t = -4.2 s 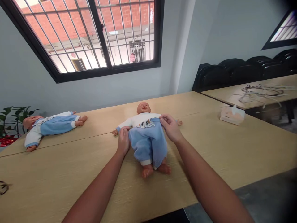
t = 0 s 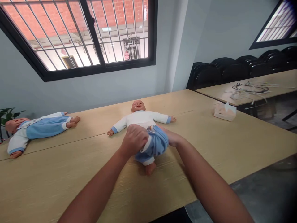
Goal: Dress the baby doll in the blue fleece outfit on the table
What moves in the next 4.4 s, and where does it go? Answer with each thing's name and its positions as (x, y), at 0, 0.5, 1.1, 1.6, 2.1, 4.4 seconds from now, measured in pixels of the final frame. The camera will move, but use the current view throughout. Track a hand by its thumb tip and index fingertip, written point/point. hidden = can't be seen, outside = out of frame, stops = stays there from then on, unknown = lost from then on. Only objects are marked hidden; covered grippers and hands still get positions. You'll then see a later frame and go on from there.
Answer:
blue fleece overalls: (152, 144) (151, 143) (148, 139) (150, 137) (150, 134) (148, 135)
left hand: (147, 136)/(147, 138) (149, 138)/(151, 137) (152, 139)/(145, 124) (153, 144)/(151, 132) (160, 148)/(161, 137) (139, 142)/(137, 141)
right hand: (150, 129)/(148, 122) (149, 129)/(147, 122) (153, 121)/(144, 123) (160, 120)/(157, 118) (163, 117)/(163, 118) (171, 143)/(174, 145)

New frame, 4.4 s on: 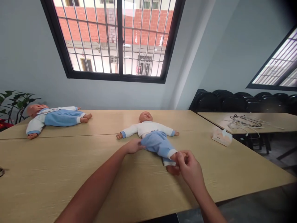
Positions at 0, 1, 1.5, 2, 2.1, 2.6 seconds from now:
baby doll in white shirt: (151, 134) (153, 144) (156, 144) (154, 143) (154, 143) (150, 144)
blue fleece overalls: (156, 142) (159, 154) (157, 154) (152, 151) (151, 151) (144, 148)
left hand: (146, 147)/(144, 146) (155, 153)/(152, 142) (147, 166)/(151, 163) (149, 186)/(149, 178) (145, 186)/(145, 177) (120, 167)/(117, 163)
right hand: (178, 151)/(178, 154) (148, 194)/(153, 190) (174, 167)/(172, 160) (161, 151)/(161, 152) (160, 151)/(160, 152) (163, 147)/(163, 148)

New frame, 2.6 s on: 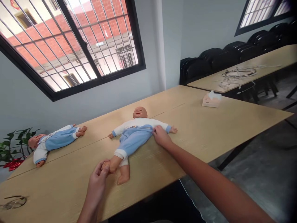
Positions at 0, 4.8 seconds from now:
blue fleece overalls: (134, 139) (142, 137)
left hand: (110, 163)/(111, 160) (143, 177)/(144, 176)
right hand: (153, 132)/(153, 132) (150, 143)/(153, 128)

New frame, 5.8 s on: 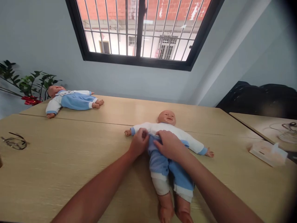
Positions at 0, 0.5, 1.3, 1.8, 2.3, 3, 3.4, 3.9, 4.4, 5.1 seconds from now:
left hand: (150, 135)/(148, 134) (149, 142)/(151, 135) (153, 141)/(152, 141) (154, 137)/(152, 142) (158, 147)/(159, 146) (156, 138)/(154, 139) (159, 144)/(157, 144) (154, 141)/(152, 142) (142, 133)/(143, 130) (141, 134)/(141, 132)
right hand: (155, 138)/(157, 135) (162, 142)/(161, 139) (159, 134)/(162, 137) (163, 136)/(157, 131) (161, 136)/(167, 145) (160, 138)/(157, 132) (165, 138)/(158, 132) (152, 171)/(151, 162) (161, 182)/(157, 172) (154, 128)/(157, 133)

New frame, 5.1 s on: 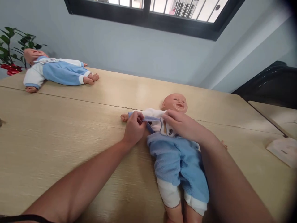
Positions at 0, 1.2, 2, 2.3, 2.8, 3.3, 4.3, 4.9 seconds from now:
baby doll in white shirt: (175, 138) (175, 140) (174, 140) (175, 139) (177, 137) (174, 134) stops
blue fleece overalls: (178, 155) (174, 150) (173, 154) (173, 152) (175, 151) (172, 147) (172, 143) (169, 145)
left hand: (144, 121)/(143, 119) (147, 124)/(147, 122) (148, 118)/(144, 118) (154, 130)/(146, 128) (158, 131)/(154, 121) (149, 120)/(148, 114) (131, 113)/(135, 107) (130, 111)/(135, 105)
right hand: (162, 116)/(165, 123) (148, 114)/(136, 102) (151, 116)/(150, 122) (158, 104)/(159, 110) (159, 103)/(160, 111) (150, 109)/(157, 114) (175, 99)/(180, 103) unknown

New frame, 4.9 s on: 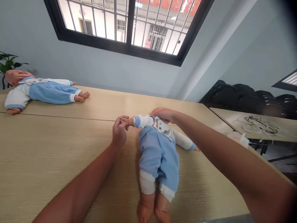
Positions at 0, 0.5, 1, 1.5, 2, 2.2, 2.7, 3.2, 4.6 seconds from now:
baby doll in white shirt: (159, 138) (156, 138) (156, 141) (156, 141) (155, 143) (156, 144) (156, 144) (156, 144) (159, 147)
blue fleece overalls: (158, 147) (155, 148) (157, 154) (158, 157) (156, 157) (158, 157) (161, 160) (165, 159) (168, 162)
left hand: (125, 123)/(128, 118) (122, 122)/(125, 118) (121, 122)/(123, 118) (124, 121)/(122, 121) (124, 128)/(122, 128) (137, 126)/(136, 124) (170, 136)/(172, 136) (168, 135)/(167, 133) (176, 132)/(177, 133)

